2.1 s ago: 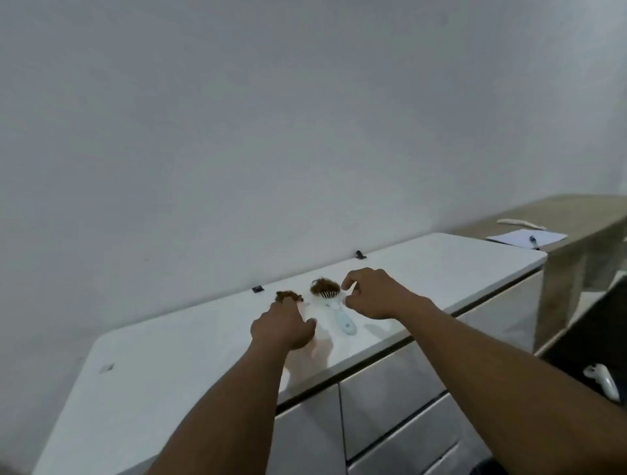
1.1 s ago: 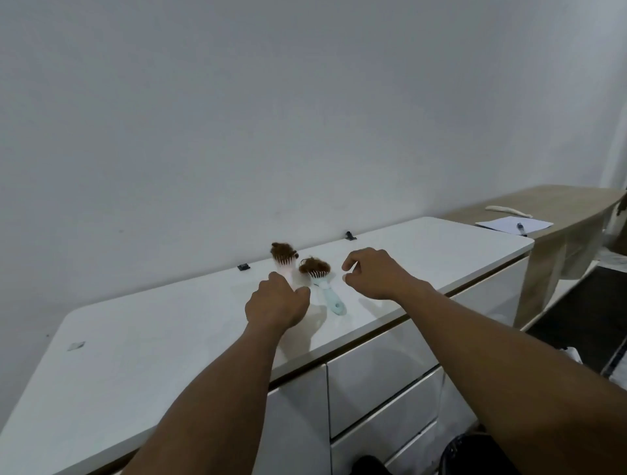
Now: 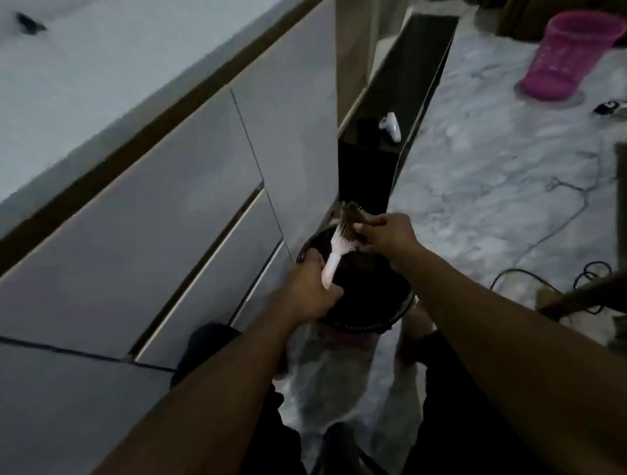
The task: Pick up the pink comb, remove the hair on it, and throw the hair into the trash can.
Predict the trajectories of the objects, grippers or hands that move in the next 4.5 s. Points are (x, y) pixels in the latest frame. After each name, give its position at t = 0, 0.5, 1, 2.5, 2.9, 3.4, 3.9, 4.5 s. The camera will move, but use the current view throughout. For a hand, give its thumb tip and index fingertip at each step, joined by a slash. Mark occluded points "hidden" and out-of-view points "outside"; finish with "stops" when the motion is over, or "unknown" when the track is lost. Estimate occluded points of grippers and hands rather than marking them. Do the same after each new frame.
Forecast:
pink comb: (336, 253) (333, 282) (339, 263) (332, 258) (333, 255) (339, 257) stops
clump of brown hair: (352, 219) (351, 260) (356, 243) (360, 247) hidden hidden hidden hidden
left hand: (338, 288)/(322, 272) (332, 282)/(324, 299) (340, 269)/(333, 277) (333, 260)/(331, 273) (336, 259)/(333, 271) (341, 260)/(337, 274) (342, 259)/(338, 273) (338, 262)/(333, 275)
right hand: (355, 230)/(360, 230) (361, 270)/(361, 270) (347, 236)/(357, 233) (370, 251)/(368, 248) (354, 242)/(354, 245) (358, 240)/(357, 245) (374, 230)/(362, 243) (361, 235)/(364, 252)

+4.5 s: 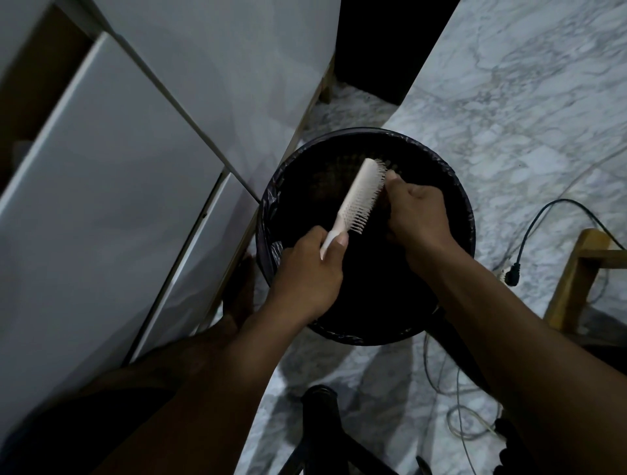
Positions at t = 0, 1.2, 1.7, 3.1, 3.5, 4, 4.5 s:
pink comb: (341, 226) (344, 220) (348, 240) (335, 233) (326, 235) (312, 230) hidden
left hand: (343, 230)/(331, 258) (346, 221)/(343, 251) (350, 232)/(347, 262) (334, 227)/(334, 254) (327, 232)/(329, 260) (331, 236)/(322, 262) unknown
right hand: (390, 168)/(396, 210) (380, 178)/(374, 196) (352, 192)/(377, 170) (373, 192)/(369, 212) (372, 195)/(376, 221) (362, 213)/(371, 191) unknown

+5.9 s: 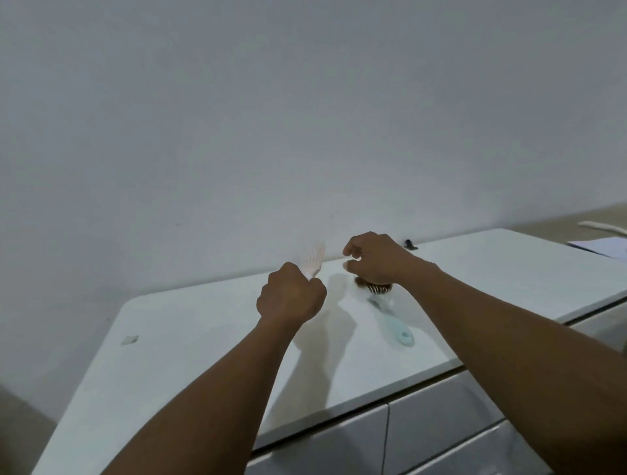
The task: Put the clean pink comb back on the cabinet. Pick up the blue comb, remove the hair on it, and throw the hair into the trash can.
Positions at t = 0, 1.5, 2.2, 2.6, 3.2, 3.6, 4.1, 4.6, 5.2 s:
pink comb: (308, 274) (314, 310) (314, 310) (314, 310) (314, 310) hidden hidden hidden hidden
light blue comb: (386, 310) (389, 308) (417, 293) (563, 303) outside outside outside outside outside
clump of brown hair: (370, 282) (370, 282) (412, 258) (571, 247) outside outside outside outside outside
left hand: (307, 282)/(300, 281) (397, 299)/(364, 293) (429, 291)/(410, 289) (598, 309)/(560, 299) outside outside outside outside outside
right hand: (344, 264)/(344, 255) (409, 278)/(408, 274) (440, 272)/(439, 265) (619, 269)/(625, 288) outside outside outside outside outside

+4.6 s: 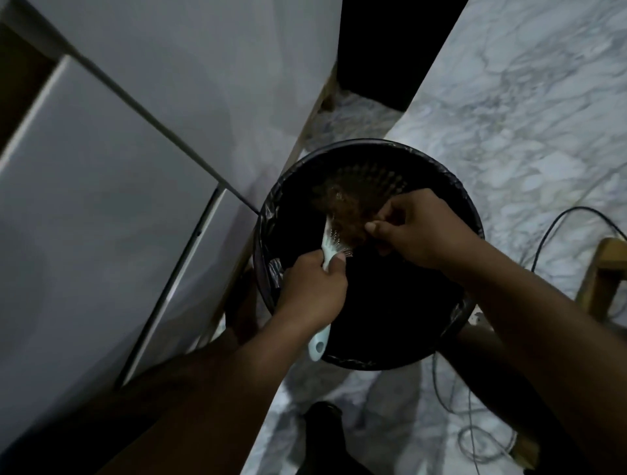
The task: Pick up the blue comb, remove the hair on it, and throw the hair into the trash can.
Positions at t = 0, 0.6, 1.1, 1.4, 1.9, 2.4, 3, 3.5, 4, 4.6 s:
light blue comb: (330, 274) (342, 270) (325, 256) (348, 261) (335, 247) (350, 247) (326, 244) (334, 245) (329, 239) (320, 241)
clump of brown hair: (348, 212) (368, 196) (353, 201) (384, 194) (380, 201) (378, 218) (377, 237) (304, 207) hidden hidden
left hand: (341, 250)/(341, 278) (355, 247)/(352, 273) (335, 234)/(333, 264) (361, 245)/(354, 270) (344, 229)/(339, 262) (364, 232)/(355, 261) (337, 225)/(334, 257) (345, 226)/(345, 250) (341, 220)/(341, 249) (331, 223)/(331, 248)
right hand: (368, 223)/(377, 234) (355, 216)/(367, 193) (377, 220)/(375, 216) (359, 200)/(370, 180) (397, 194)/(386, 173) (370, 164)/(352, 202) (380, 179)/(394, 216) (375, 197)/(356, 187) (362, 184)/(365, 218) (369, 207)/(381, 220)

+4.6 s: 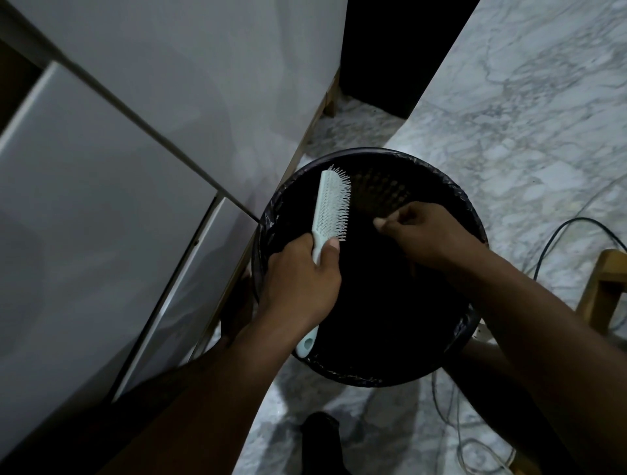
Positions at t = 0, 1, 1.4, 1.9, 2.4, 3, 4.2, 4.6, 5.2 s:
light blue comb: (321, 253) (347, 263) (354, 275) (360, 277) (339, 264) (343, 260) (341, 259) (354, 277) (344, 269)
left hand: (333, 234)/(332, 260) (362, 246)/(362, 281) (371, 257)/(365, 291) (376, 262)/(367, 297) (352, 244)/(350, 281) (354, 239)/(351, 276) (355, 236)/(355, 272) (372, 255)/(365, 293) (359, 251)/(354, 285)
right hand: (372, 218)/(384, 231) (352, 233)/(371, 168) (366, 212)/(377, 200) (401, 187)/(392, 205) (353, 203)/(362, 222) (376, 200)/(367, 219) (384, 188)/(389, 193) (367, 197)/(373, 204) (427, 186)/(416, 228)

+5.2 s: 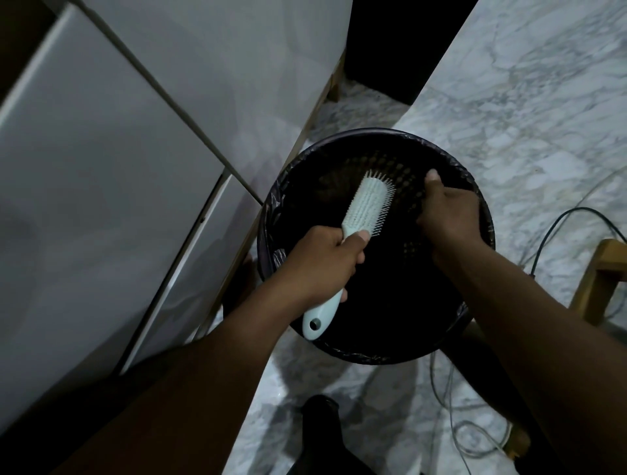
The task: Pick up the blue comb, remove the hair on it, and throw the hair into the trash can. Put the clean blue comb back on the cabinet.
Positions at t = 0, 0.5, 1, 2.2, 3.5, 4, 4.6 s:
light blue comb: (351, 248) (331, 265) hidden hidden hidden hidden hidden
left hand: (366, 230)/(361, 263) (354, 263)/(338, 273) unknown
right hand: (434, 167)/(422, 209) (378, 224)/(377, 223) unknown

